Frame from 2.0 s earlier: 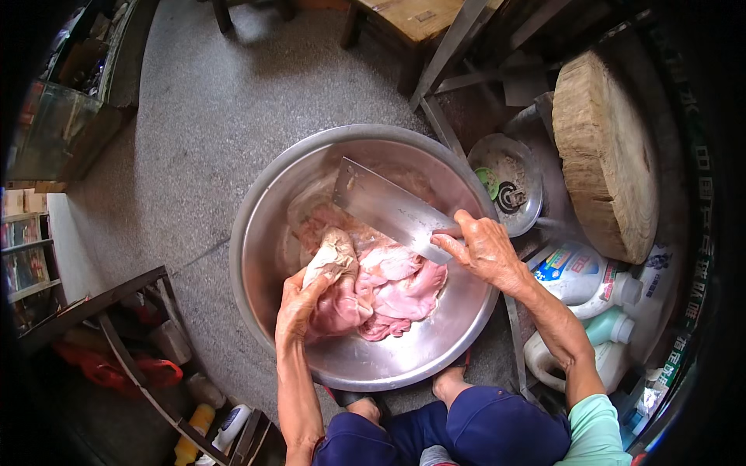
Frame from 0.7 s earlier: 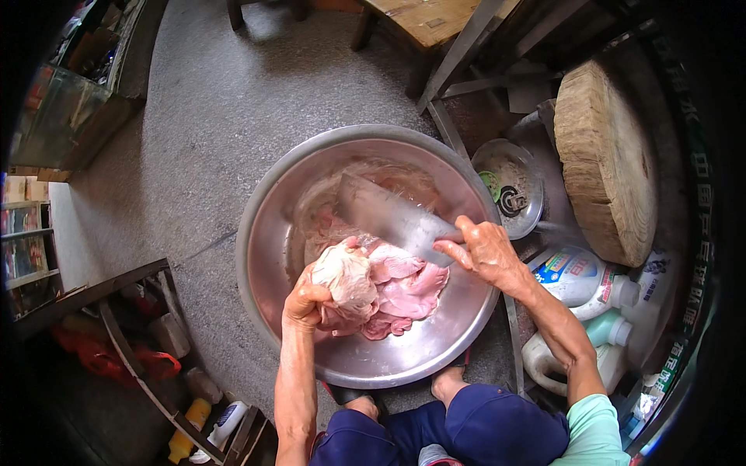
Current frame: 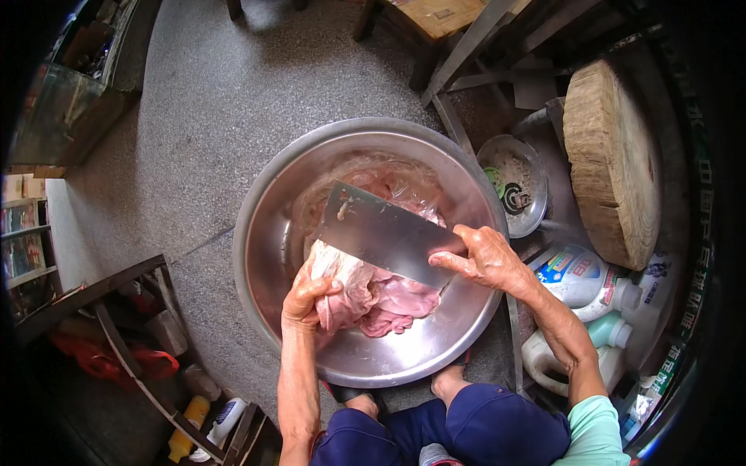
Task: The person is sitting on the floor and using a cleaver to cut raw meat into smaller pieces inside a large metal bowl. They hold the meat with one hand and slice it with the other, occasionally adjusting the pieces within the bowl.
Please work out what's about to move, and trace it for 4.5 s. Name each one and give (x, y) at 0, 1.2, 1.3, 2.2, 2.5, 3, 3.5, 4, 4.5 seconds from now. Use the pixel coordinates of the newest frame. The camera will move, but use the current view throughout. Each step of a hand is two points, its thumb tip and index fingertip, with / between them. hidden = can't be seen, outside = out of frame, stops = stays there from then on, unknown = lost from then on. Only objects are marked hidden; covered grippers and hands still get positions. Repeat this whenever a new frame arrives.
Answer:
steel cleaver: (390, 235) (382, 230) (386, 216) (373, 244) (388, 225) (406, 200) (382, 228) (395, 200) (391, 208)
left hand: (333, 285)/(338, 240) (332, 290)/(341, 249) (333, 287)/(345, 247) (347, 272)/(346, 240) (342, 282)/(350, 242) (340, 285)/(351, 247) (342, 290)/(352, 254) (344, 265)/(349, 259) (349, 262)/(350, 255)
right hand: (434, 263)/(445, 241) (434, 259)/(460, 245) (437, 249)/(464, 237) (431, 269)/(450, 249) (440, 253)/(463, 239) (447, 235)/(473, 226) (430, 254)/(453, 239) (441, 230)/(469, 221) (428, 229)/(450, 227)

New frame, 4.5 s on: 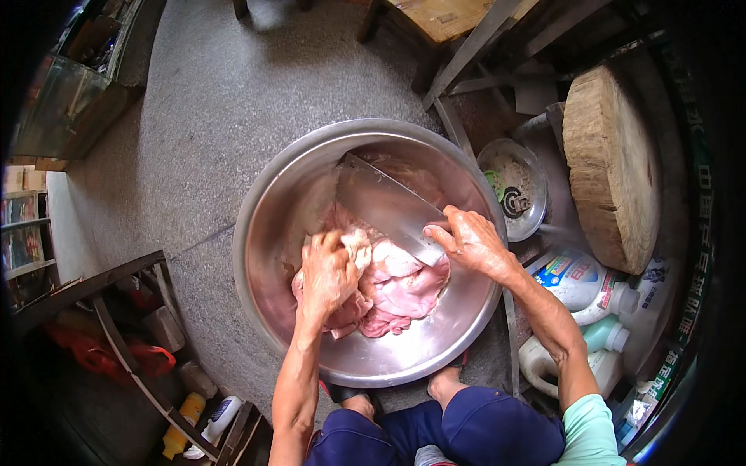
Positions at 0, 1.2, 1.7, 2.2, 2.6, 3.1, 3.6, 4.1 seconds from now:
steel cleaver: (392, 209) (375, 234) (404, 213) (406, 234) (401, 239) (368, 264) (388, 229) (364, 255)
pink and beige raw meat piece: (350, 280) (339, 299) (339, 299) (347, 295) (341, 291) (339, 289) (343, 289) (343, 301)
clear plastic bag: (347, 205) (392, 192) (346, 211) stops
left hand: (349, 262)/(351, 255) (296, 224)/(301, 225) (352, 265)/(324, 248) (335, 282)/(337, 272) (336, 292)/(336, 252) (327, 283)/(337, 252) (337, 285)/(347, 246) (330, 288)/(338, 260)
right hand: (428, 230)/(449, 228) (413, 261)/(408, 253) (451, 244)/(470, 242) (452, 261)/(465, 253) (456, 272)/(475, 268) (439, 289)/(459, 280) (447, 251)/(471, 238) (429, 274)/(447, 258)

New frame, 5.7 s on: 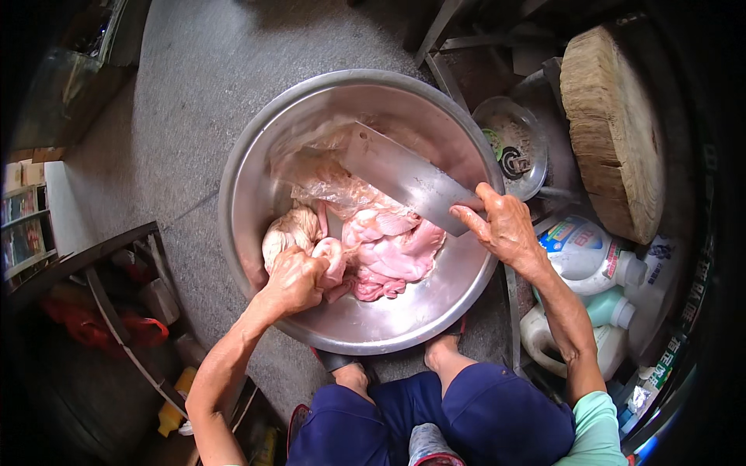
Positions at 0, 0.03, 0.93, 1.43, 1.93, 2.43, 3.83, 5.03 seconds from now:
steel cleaver: (407, 179) (407, 179) (363, 200) (385, 173) (404, 172) (375, 189) (402, 153) (353, 213)
pink and beige raw meat piece: (303, 246) (301, 246) (317, 233) (318, 219) (323, 220) (326, 227) (317, 219) (314, 254)
left hand: (321, 286)/(316, 279) (322, 286)/(315, 279) (309, 238)/(319, 208) (301, 233)/(309, 206) (312, 230)/(316, 200) (306, 232)/(310, 209) (294, 227)/(291, 217) (297, 230)/(291, 225)
right hand: (456, 211)/(482, 210) (456, 211)/(482, 210) (415, 235)/(417, 218) (427, 213)/(445, 208) (442, 199)/(463, 198) (420, 216)/(440, 207) (441, 192)/(470, 193) (405, 236)/(415, 225)

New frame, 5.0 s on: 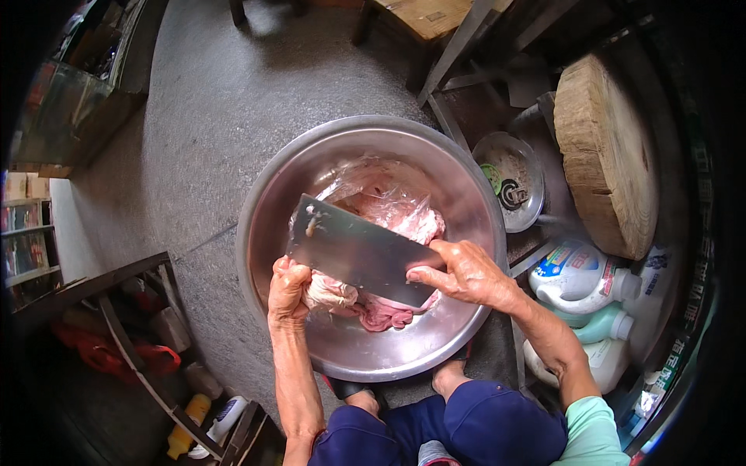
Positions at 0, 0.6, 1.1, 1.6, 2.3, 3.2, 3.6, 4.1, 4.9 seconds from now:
steel cleaver: (364, 252) (379, 234) (374, 251) (412, 216) (392, 222) (395, 217) (399, 223) (407, 218) (379, 222)
pink and beige raw meat piece: (328, 290) (331, 275) (323, 274) (346, 247) (330, 263) (341, 250) (335, 254) (330, 264) (328, 273)
left hand: (311, 267)/(304, 262) (318, 263)/(324, 239) (303, 265)/(308, 239) (309, 253)/(316, 222) (295, 261)/(300, 240) (356, 252)/(321, 234) (327, 247)/(320, 236) (311, 255)/(316, 240) (312, 280)/(317, 239)
right hand: (413, 272)/(422, 260) (429, 265)/(438, 249) (425, 284)/(427, 265) (449, 252)/(448, 248) (429, 252)/(428, 235) (432, 245)/(442, 228) (426, 248)/(439, 239) (441, 246)/(448, 230) (425, 248)/(438, 240)

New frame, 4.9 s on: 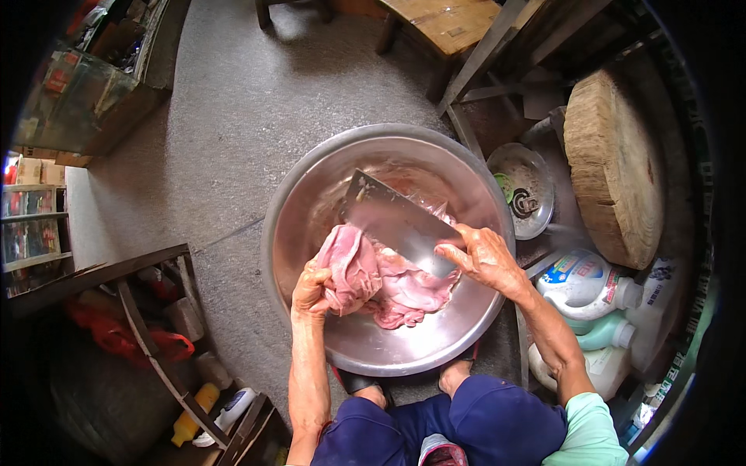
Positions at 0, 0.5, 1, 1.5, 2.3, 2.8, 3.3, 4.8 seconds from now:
steel cleaver: (400, 224) (383, 232) (380, 233) (416, 201) (400, 233) (393, 230) (394, 237) (398, 222)
pink and beige raw meat piece: (349, 269) (334, 266) (325, 267) (332, 255) (339, 256) (350, 265) (359, 274) (360, 264)
left hand: (333, 274)/(339, 236) (313, 274)/(314, 240) (304, 277)/(310, 254) (317, 262)/(327, 244) (343, 281)/(330, 284) (343, 273)/(339, 276) (349, 268)/(346, 270) (347, 258)/(347, 262)
right hand: (441, 249)/(454, 243) (420, 265)/(423, 246) (419, 275)/(422, 253) (451, 236)/(476, 237) (443, 255)/(447, 244) (440, 258)/(436, 240) (439, 263)/(443, 250) (440, 241)/(454, 233)

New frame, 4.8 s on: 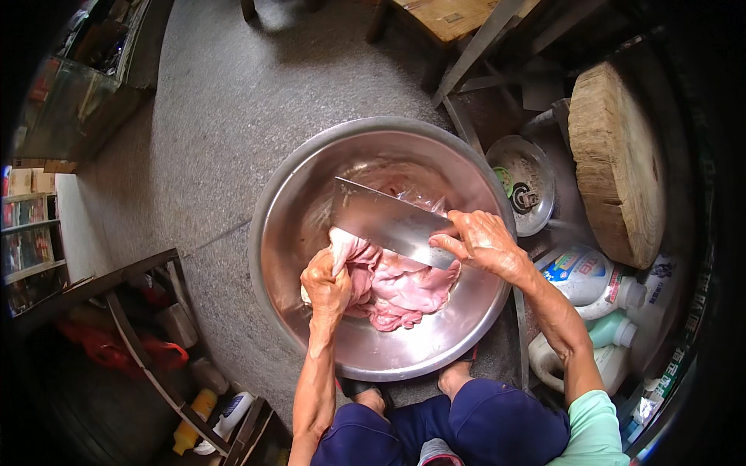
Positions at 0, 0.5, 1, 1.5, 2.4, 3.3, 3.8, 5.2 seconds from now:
steel cleaver: (392, 223) (387, 228) (406, 210) (393, 222) (392, 221) (412, 223) (390, 231) (381, 245)
pink and beige raw meat piece: (352, 267) (349, 269) (339, 258) (328, 271) (333, 270) (335, 262) (332, 268) (345, 288)
left hand: (339, 260)/(338, 264) (328, 276)/(331, 276) (347, 266)/(318, 248) (321, 262)/(314, 245) (321, 281)/(321, 244) (316, 281)/(316, 274) (319, 267)/(319, 255) (343, 270)/(347, 252)
right hand: (436, 242)/(451, 233) (432, 252)/(446, 241) (445, 237)/(466, 233) (437, 257)/(437, 242) (436, 259)/(434, 243) (450, 256)/(460, 246) (438, 268)/(448, 251) (436, 274)/(450, 254)

